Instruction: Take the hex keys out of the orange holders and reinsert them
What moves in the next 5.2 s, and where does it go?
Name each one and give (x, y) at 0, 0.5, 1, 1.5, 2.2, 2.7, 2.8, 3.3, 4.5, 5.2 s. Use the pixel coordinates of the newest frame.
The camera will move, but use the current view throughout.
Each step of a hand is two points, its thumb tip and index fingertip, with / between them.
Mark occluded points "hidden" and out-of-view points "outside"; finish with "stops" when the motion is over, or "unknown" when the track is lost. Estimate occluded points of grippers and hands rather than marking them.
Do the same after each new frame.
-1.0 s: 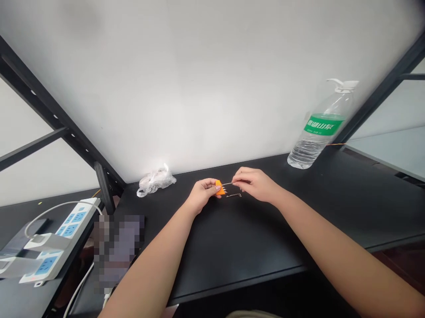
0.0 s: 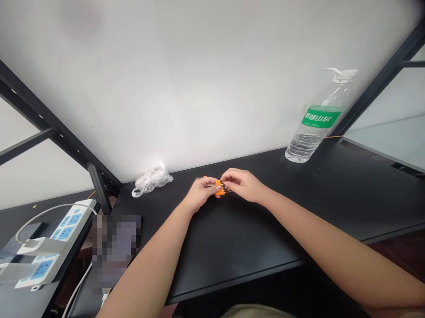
orange hex key holder: (220, 188) (219, 189) (219, 188) (219, 188) (220, 188) (221, 189) (222, 190) (221, 190) (222, 192) (225, 198)
small silver hex key: (231, 192) (231, 192) (232, 194) (231, 184) (226, 182) (227, 182) (227, 183) (227, 183) (227, 184) (228, 193)
right hand: (227, 184)/(223, 187) (237, 189)/(235, 191) (242, 192)/(241, 196) (242, 191)/(243, 191) (236, 185)/(236, 188) (236, 183)/(236, 188) (236, 182)/(236, 188) (236, 180)/(235, 186) (233, 183)/(233, 189) (221, 188)/(227, 194)

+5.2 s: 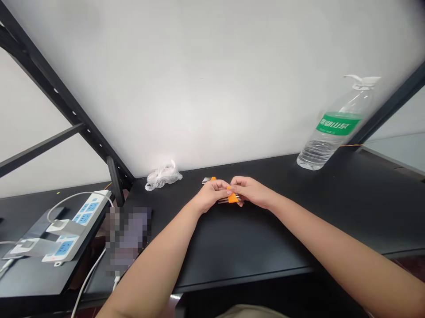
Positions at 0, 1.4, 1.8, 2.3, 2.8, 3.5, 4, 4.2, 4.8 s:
orange hex key holder: (232, 196) (227, 191) (228, 191) (227, 195) (227, 197) (231, 201) (237, 187) (242, 184) (261, 173)
orange hex key holder: (213, 178) (213, 178) (213, 178) (213, 178) (213, 178) (213, 178) (213, 178) (213, 178) (217, 187)
left hand: (233, 192)/(232, 191) (230, 186)/(230, 187) (231, 187)/(230, 188) (231, 189)/(230, 190) (233, 192)/(231, 194) (233, 192)/(227, 195) (220, 181)/(218, 184) (208, 180)/(212, 172) (221, 192)/(218, 181)
right hand: (230, 186)/(235, 192) (242, 189)/(231, 186) (243, 189)/(231, 188) (244, 192)/(232, 192) (241, 193)/(233, 196) (229, 186)/(232, 194) (237, 181)/(239, 187) (244, 179)/(248, 182) (224, 192)/(221, 189)

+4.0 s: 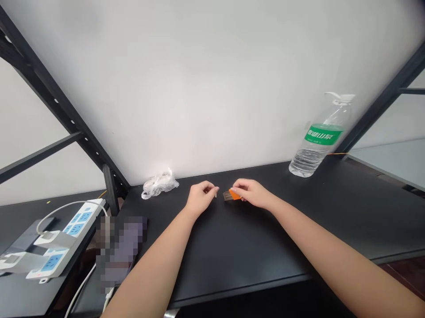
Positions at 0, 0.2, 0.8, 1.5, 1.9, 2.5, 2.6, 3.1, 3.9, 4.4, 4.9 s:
orange hex key holder: (234, 194) (240, 191) (258, 180) stops
orange hex key holder: (211, 186) (211, 186) (215, 195) (217, 196) (218, 194) (220, 195) (218, 195) stops
bunch of silver hex keys: hidden (216, 192) (222, 196) (223, 195) (223, 194) (225, 193) (225, 192) (234, 190) (235, 192) stops
left hand: (218, 188)/(216, 191) (206, 187)/(210, 179) (219, 199)/(216, 189) (219, 200)/(219, 192) (218, 198)/(219, 194) stops
right hand: (234, 189)/(237, 194) (242, 186)/(245, 189) (222, 200)/(219, 196) (224, 198)/(226, 199) (230, 196)/(229, 194) (231, 194)/(227, 194) (234, 193)/(230, 193) (243, 188)/(241, 190) (243, 190)/(243, 194) (245, 195)/(249, 200) (242, 196)/(243, 194)

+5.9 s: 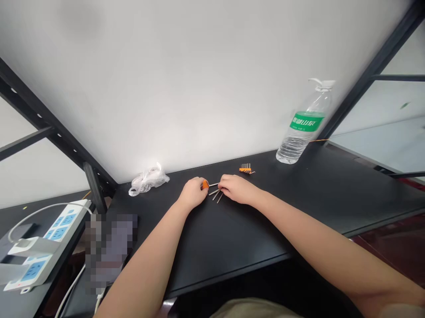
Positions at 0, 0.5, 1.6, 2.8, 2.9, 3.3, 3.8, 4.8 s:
orange hex key holder: (205, 185) (204, 184) (205, 184) (214, 183) (214, 183) (215, 184) (209, 183) (208, 183)
bunch of silver hex keys: (216, 190) (220, 188) (220, 188) (236, 178) stops
left hand: (206, 189)/(208, 188) (205, 188)/(208, 188) (205, 188)/(209, 186) (217, 187)/(214, 189) (216, 187)/(213, 189) (217, 188)/(213, 189) (211, 188)/(208, 189) (210, 188)/(207, 189)
right hand: (223, 189)/(222, 193) (226, 183)/(221, 179) (227, 191)/(222, 192) (219, 184)/(215, 184) (219, 184)/(215, 184) (222, 186)/(219, 183) (228, 185)/(228, 186) (233, 188)/(234, 190)

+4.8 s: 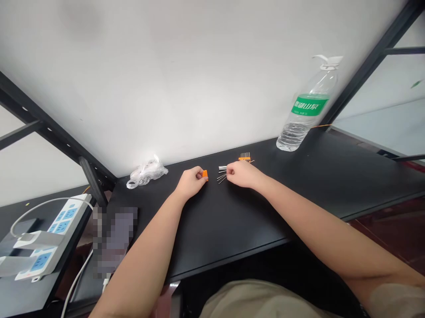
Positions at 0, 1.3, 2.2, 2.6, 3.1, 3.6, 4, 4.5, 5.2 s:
long silver hex key: hidden hidden (226, 168) (233, 168) (215, 165) (216, 170) (216, 173) (217, 178) (216, 177)
left hand: (207, 178)/(204, 179) (208, 178)/(205, 179) (206, 173)/(205, 176) (207, 173)/(206, 175) (208, 171)/(207, 175) (206, 168)/(203, 172) (207, 169)/(205, 172) (212, 172)/(211, 174) (211, 171)/(209, 173)
right hand: (231, 178)/(231, 179) (232, 173)/(225, 171) (237, 171)/(236, 171) (244, 172)/(241, 170) (227, 166)/(221, 167) (227, 168)/(223, 171) (224, 173)/(222, 173) (231, 169)/(229, 168) (228, 171)/(227, 171)

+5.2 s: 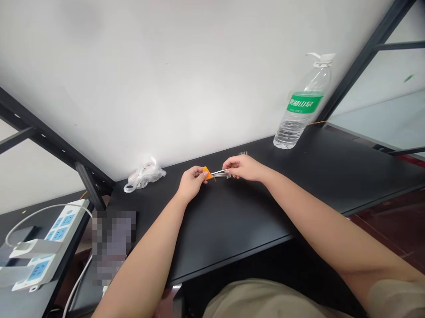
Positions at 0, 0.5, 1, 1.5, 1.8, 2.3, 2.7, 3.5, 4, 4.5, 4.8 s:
silver hex key: hidden hidden hidden (224, 172) (224, 171) (216, 172) (216, 171) (216, 173) (213, 172) hidden hidden
left hand: (209, 173)/(207, 174) (212, 175)/(210, 176) (210, 174)/(209, 174) (209, 173)/(208, 174) (209, 174)/(208, 173) (210, 176)/(208, 174) (210, 175)/(209, 174) (210, 177)/(209, 167) (208, 180)/(211, 165) (205, 178)/(207, 162) (203, 178)/(206, 162)
right hand: (226, 172)/(224, 171) (219, 177)/(216, 174) (232, 171)/(230, 171) (235, 175)/(233, 174) (232, 173)/(229, 171) (223, 171)/(221, 172) (222, 170)/(221, 171) (219, 172)/(219, 173) (215, 169)/(215, 171) (207, 175)/(209, 181) (207, 179)/(203, 176)

